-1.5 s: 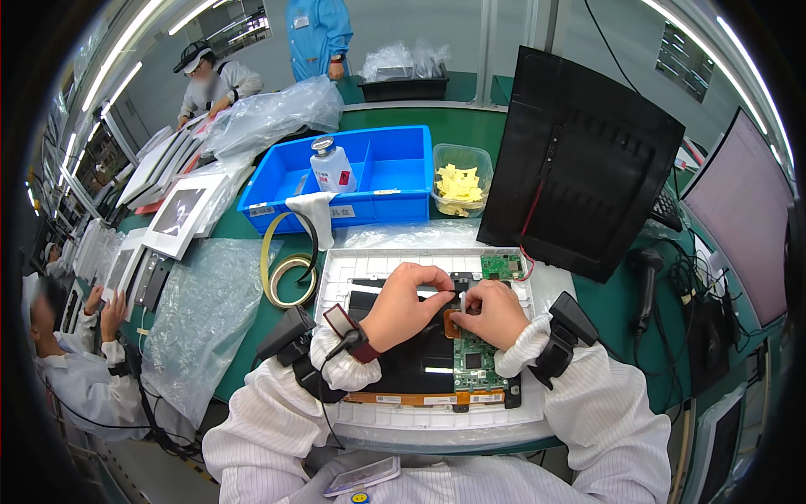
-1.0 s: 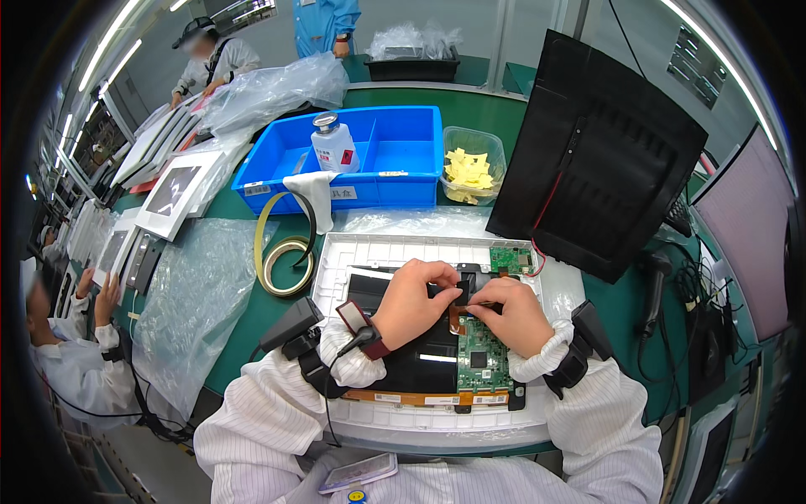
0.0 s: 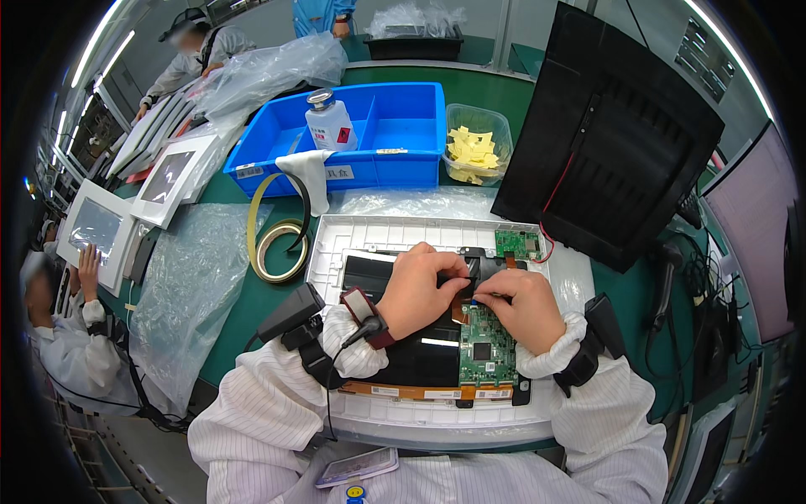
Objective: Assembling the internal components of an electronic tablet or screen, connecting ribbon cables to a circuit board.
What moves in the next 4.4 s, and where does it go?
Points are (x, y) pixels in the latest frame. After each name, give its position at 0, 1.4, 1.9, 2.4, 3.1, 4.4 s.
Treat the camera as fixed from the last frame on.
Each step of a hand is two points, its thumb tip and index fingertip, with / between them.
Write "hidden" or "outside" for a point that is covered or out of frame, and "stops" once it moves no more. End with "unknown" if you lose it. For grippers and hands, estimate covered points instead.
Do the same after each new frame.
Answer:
left hand: (461, 283)/(459, 277) (464, 290)/(462, 284) (464, 291)/(461, 286) (463, 293)/(461, 289) (470, 301)/(472, 290) (464, 294)/(460, 261)

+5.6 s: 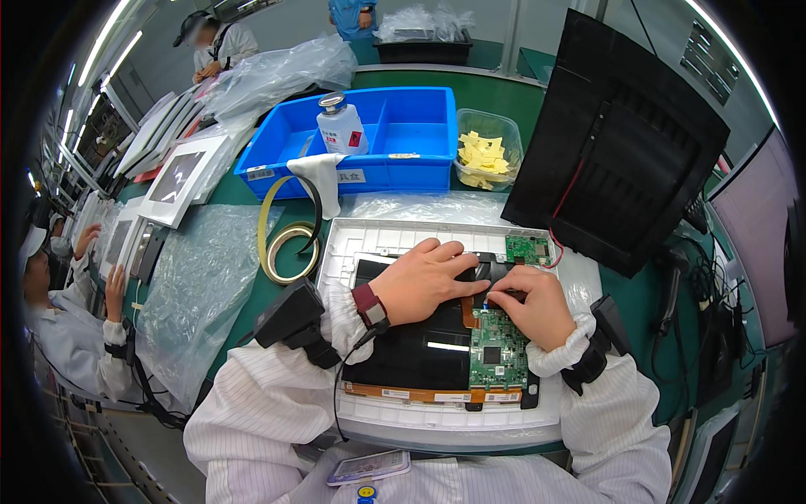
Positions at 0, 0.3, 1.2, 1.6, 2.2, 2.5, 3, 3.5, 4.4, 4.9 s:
left hand: (445, 290)/(486, 284) (436, 291)/(478, 304) (492, 282)/(488, 278) (486, 284)/(485, 277) (486, 284)/(486, 279) (488, 284)/(487, 279) (488, 281)/(488, 277) (486, 282)/(488, 277) (486, 282)/(488, 278) (471, 268)/(470, 261)
right hand: (494, 297)/(495, 292) (493, 295)/(494, 291) (500, 276)/(499, 268) (496, 285)/(491, 273) (499, 282)/(493, 276) stops

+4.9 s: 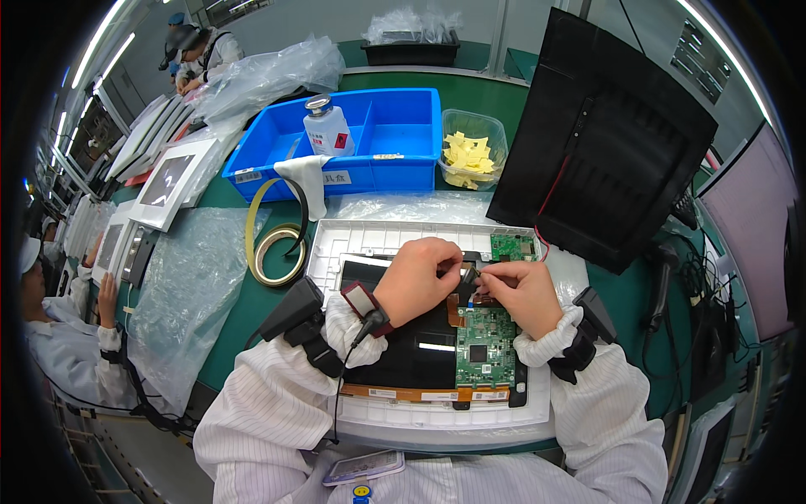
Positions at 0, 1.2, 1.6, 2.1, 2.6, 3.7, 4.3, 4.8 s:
left hand: (459, 268)/(458, 261) (469, 245)/(451, 245) (466, 264)/(455, 265) (464, 262)/(459, 258) (462, 267)/(462, 258) (435, 272)/(467, 265) (356, 226)/(392, 211) (153, 318)/(154, 302)

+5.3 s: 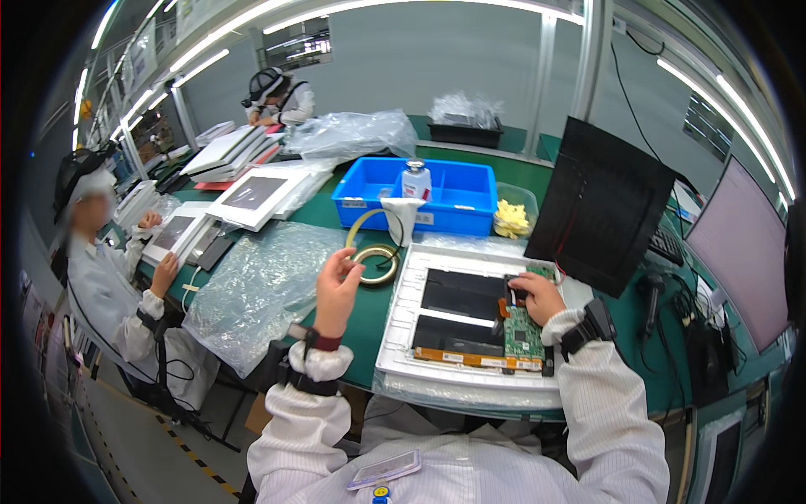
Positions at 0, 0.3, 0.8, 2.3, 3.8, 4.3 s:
long black tape strip with yellow backing: (375, 228) (372, 232) (453, 238) (448, 272) (423, 230) (423, 230)
left hand: (358, 267)/(356, 252) (389, 256)/(384, 249) (503, 290)/(504, 289) (513, 323)/(512, 323) (439, 228)/(437, 221) (508, 329)/(507, 330)
right hand: (532, 294)/(515, 285) (535, 291)/(525, 284) (535, 291)/(521, 289) (519, 330)/(518, 325) (526, 317)/(523, 313) (521, 324)/(517, 322)

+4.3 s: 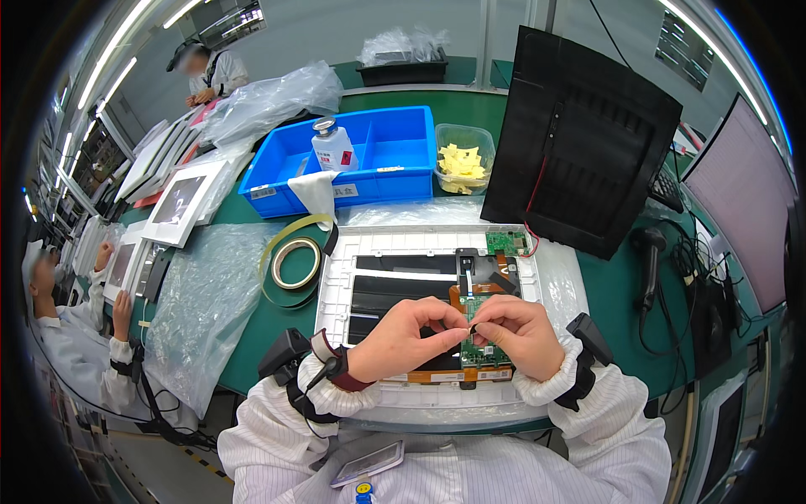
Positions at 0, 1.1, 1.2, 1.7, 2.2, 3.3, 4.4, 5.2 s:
small black tape piece: (472, 328) (471, 321) (476, 315) (491, 283) (502, 279) (478, 323) (472, 307) (469, 299)
left hand: (461, 337)/(463, 335) (459, 331)/(459, 323) (454, 320)/(453, 315) (453, 154)/(454, 157) (488, 254)/(473, 259) (464, 331)/(464, 324) (455, 319)/(458, 308) (444, 316)/(460, 307)
right hand: (479, 329)/(474, 326) (476, 329)/(475, 324) (481, 320)/(479, 318) (493, 291)/(487, 288) (513, 288)/(517, 279) (487, 327)/(490, 321) (480, 311)/(486, 308) (477, 298)/(482, 296)

